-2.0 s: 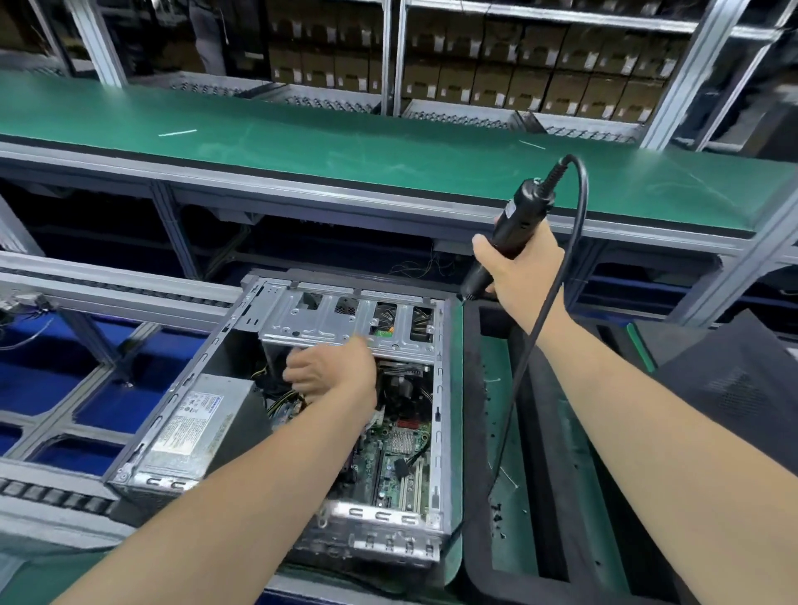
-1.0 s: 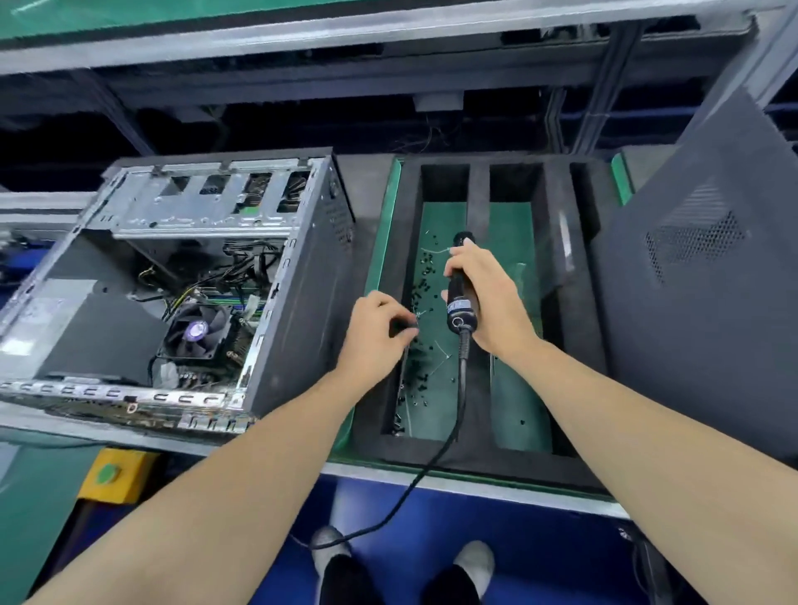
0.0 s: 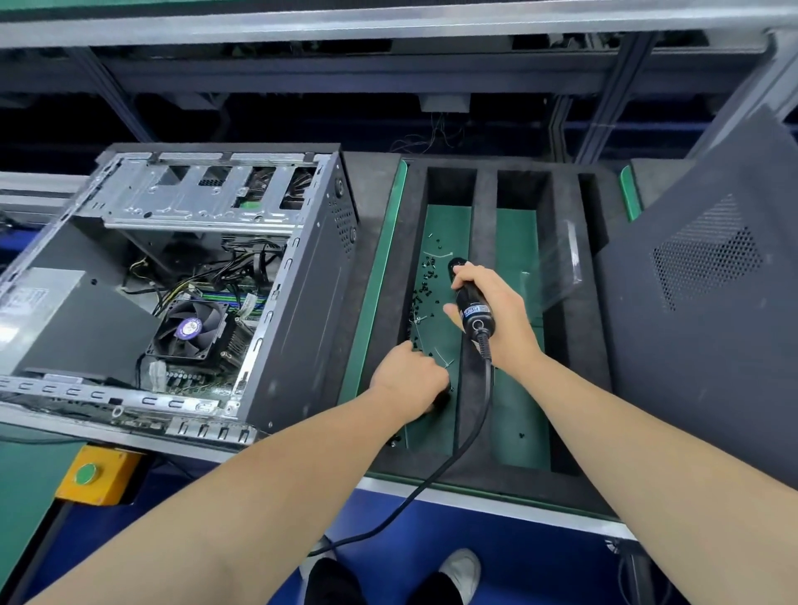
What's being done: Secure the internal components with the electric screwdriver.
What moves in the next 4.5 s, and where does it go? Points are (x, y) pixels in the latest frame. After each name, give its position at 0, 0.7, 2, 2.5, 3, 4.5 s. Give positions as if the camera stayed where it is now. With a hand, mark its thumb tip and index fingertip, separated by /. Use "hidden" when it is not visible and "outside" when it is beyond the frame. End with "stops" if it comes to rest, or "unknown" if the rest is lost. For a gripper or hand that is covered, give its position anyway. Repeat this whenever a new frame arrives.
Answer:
black corded electric screwdriver: (470, 303) (479, 41) (268, 22) (219, 29) (239, 53) (209, 28)
left hand: (418, 398)/(422, 392) (361, 186)/(366, 193) (265, 193)/(267, 200) (233, 196)/(243, 172) (228, 216)/(263, 189) (228, 200)/(247, 171)
right hand: (461, 313)/(453, 294) (418, 51)/(441, 50) outside (174, 4)/outside (198, 48)/(224, 20) (175, 36)/(196, 24)

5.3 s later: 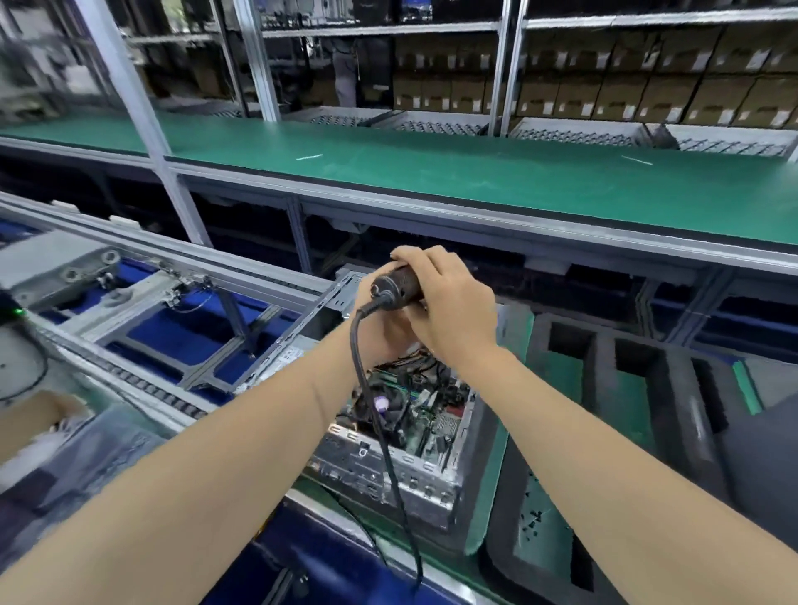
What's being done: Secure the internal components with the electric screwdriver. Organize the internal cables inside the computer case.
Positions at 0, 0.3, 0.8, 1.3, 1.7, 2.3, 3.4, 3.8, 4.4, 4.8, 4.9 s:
black corded electric screwdriver: (399, 287) (250, 321) (111, 469) (135, 526) (129, 520) (130, 525) hidden hidden hidden hidden hidden
yellow and black power cable bundle: hidden hidden hidden hidden hidden hidden (355, 368) (402, 366) (392, 367) (372, 360) (356, 350)
looped black internal cables: hidden hidden hidden hidden hidden hidden (430, 370) (427, 371) (409, 360) (376, 335) (391, 337)
left hand: (409, 265)/(428, 268) (247, 288)/(276, 285) (97, 460)/(117, 442) (126, 531)/(136, 511) (121, 540)/(127, 509) (143, 506)/(138, 487) (420, 372)/(415, 358) (401, 375)/(408, 365) (401, 354)/(399, 365) (373, 338)/(394, 350) (352, 323)/(372, 338)
right hand: (417, 301)/(399, 255) (284, 336)/(240, 280) (124, 453)/(153, 441) (130, 533)/(140, 524) (126, 547)/(118, 536) (146, 514)/(146, 514) (428, 428)/(429, 424) (448, 437)/(453, 425) (436, 404)/(428, 412) (405, 371)/(399, 385) (385, 358)/(375, 358)

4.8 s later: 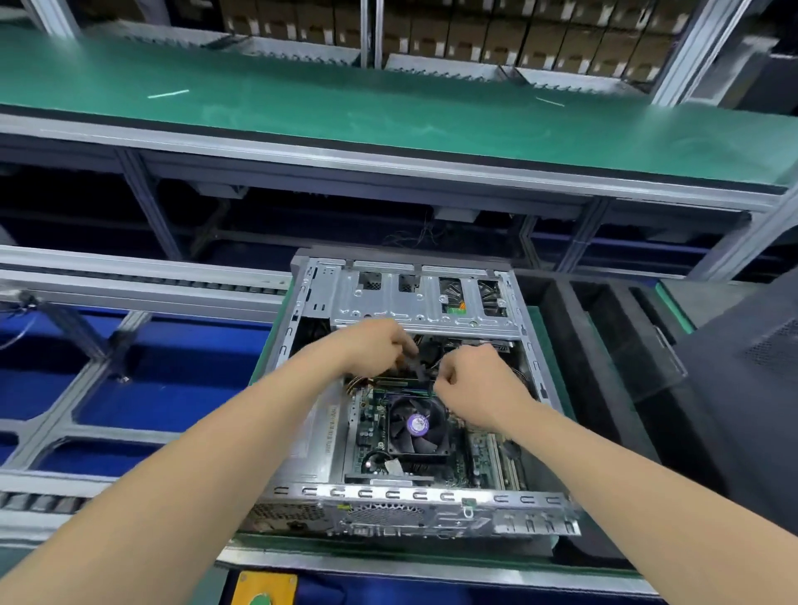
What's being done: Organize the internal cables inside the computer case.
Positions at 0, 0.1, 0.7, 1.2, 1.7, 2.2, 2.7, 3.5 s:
yellow and black power cable bundle: (401, 374) (382, 369) (392, 362) (408, 353) (405, 355) (412, 356) stops
looped black internal cables: (449, 353) (476, 354) (476, 354) (444, 368) (448, 366) (459, 371) (463, 367) (458, 372)
left hand: (390, 345)/(415, 352) (361, 333)/(394, 347) (370, 370)/(355, 375) (385, 359)/(382, 364) (386, 363)/(378, 360) (382, 355)/(377, 357) (379, 359)/(394, 328) (379, 350)/(378, 362)
right hand: (444, 377)/(442, 396) (418, 368)/(398, 369) (432, 380)/(410, 383) (455, 380)/(454, 380) (455, 378)/(458, 382) (463, 394)/(456, 390) (469, 402)/(450, 355) (473, 414)/(432, 366)

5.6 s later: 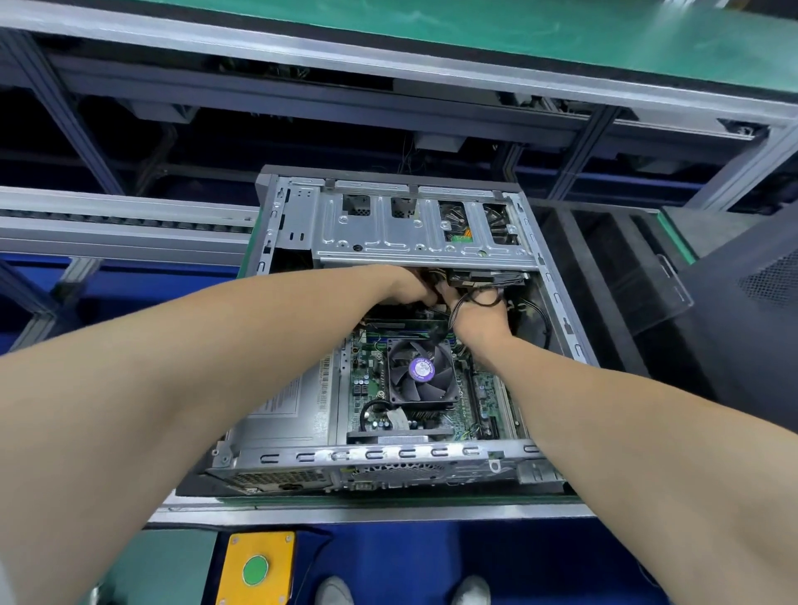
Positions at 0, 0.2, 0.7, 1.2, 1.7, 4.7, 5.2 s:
yellow and black power cable bundle: (434, 284) (434, 286) (435, 292) (435, 297) (433, 290) (434, 296) (409, 290)

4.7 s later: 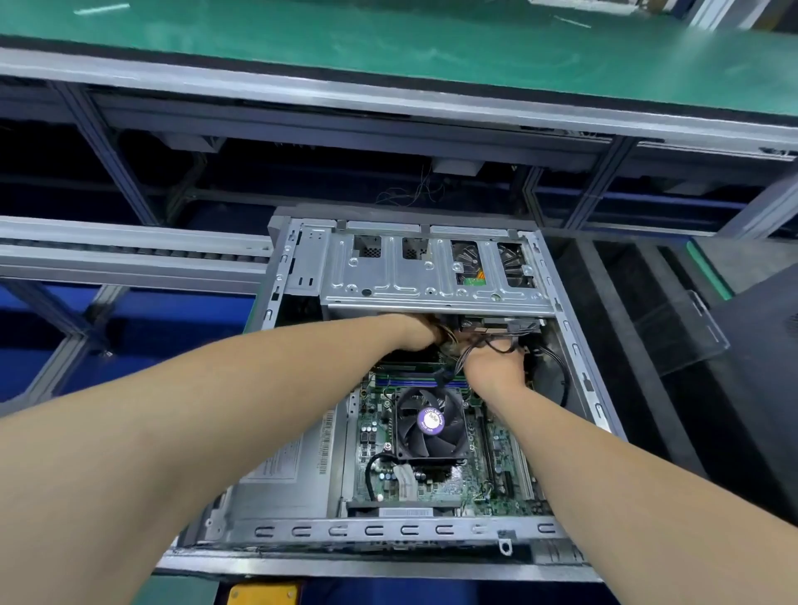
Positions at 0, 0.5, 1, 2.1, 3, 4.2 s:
yellow and black power cable bundle: (446, 334) (419, 331) (413, 332) (401, 330) (418, 327) (412, 330)
left hand: (435, 329)/(431, 333) (385, 367)/(358, 359) (387, 350)/(371, 354) (344, 349)/(344, 355) (364, 343)/(362, 351) (368, 344)/(355, 359)
right hand: (476, 364)/(471, 359) (476, 377)/(476, 402) (440, 375)/(435, 374) (431, 375)/(419, 351) (511, 396)/(477, 394) (501, 373)/(487, 369)

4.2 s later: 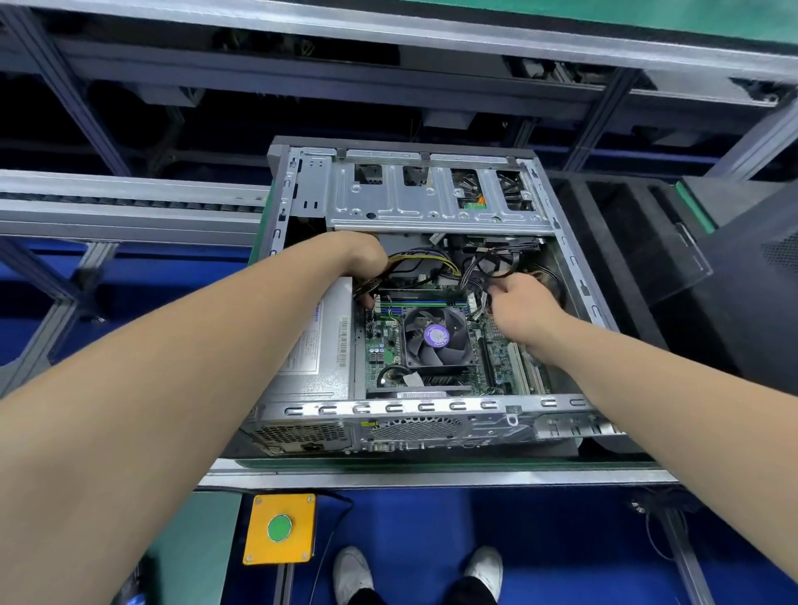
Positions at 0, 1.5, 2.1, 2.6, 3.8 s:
yellow and black power cable bundle: (415, 258) (399, 263) (418, 268) (398, 273) (401, 286)
looped black internal cables: (489, 269) (487, 266) (495, 263) (531, 267) (531, 267)
left hand: (372, 274)/(361, 287) (356, 304)/(340, 310) (393, 304)/(371, 307) (381, 298)/(381, 291) (358, 276)/(359, 288)
right hand: (501, 296)/(487, 295) (473, 276)/(471, 273) (477, 277)/(474, 274) (440, 252)/(418, 258) (451, 270)/(428, 264)

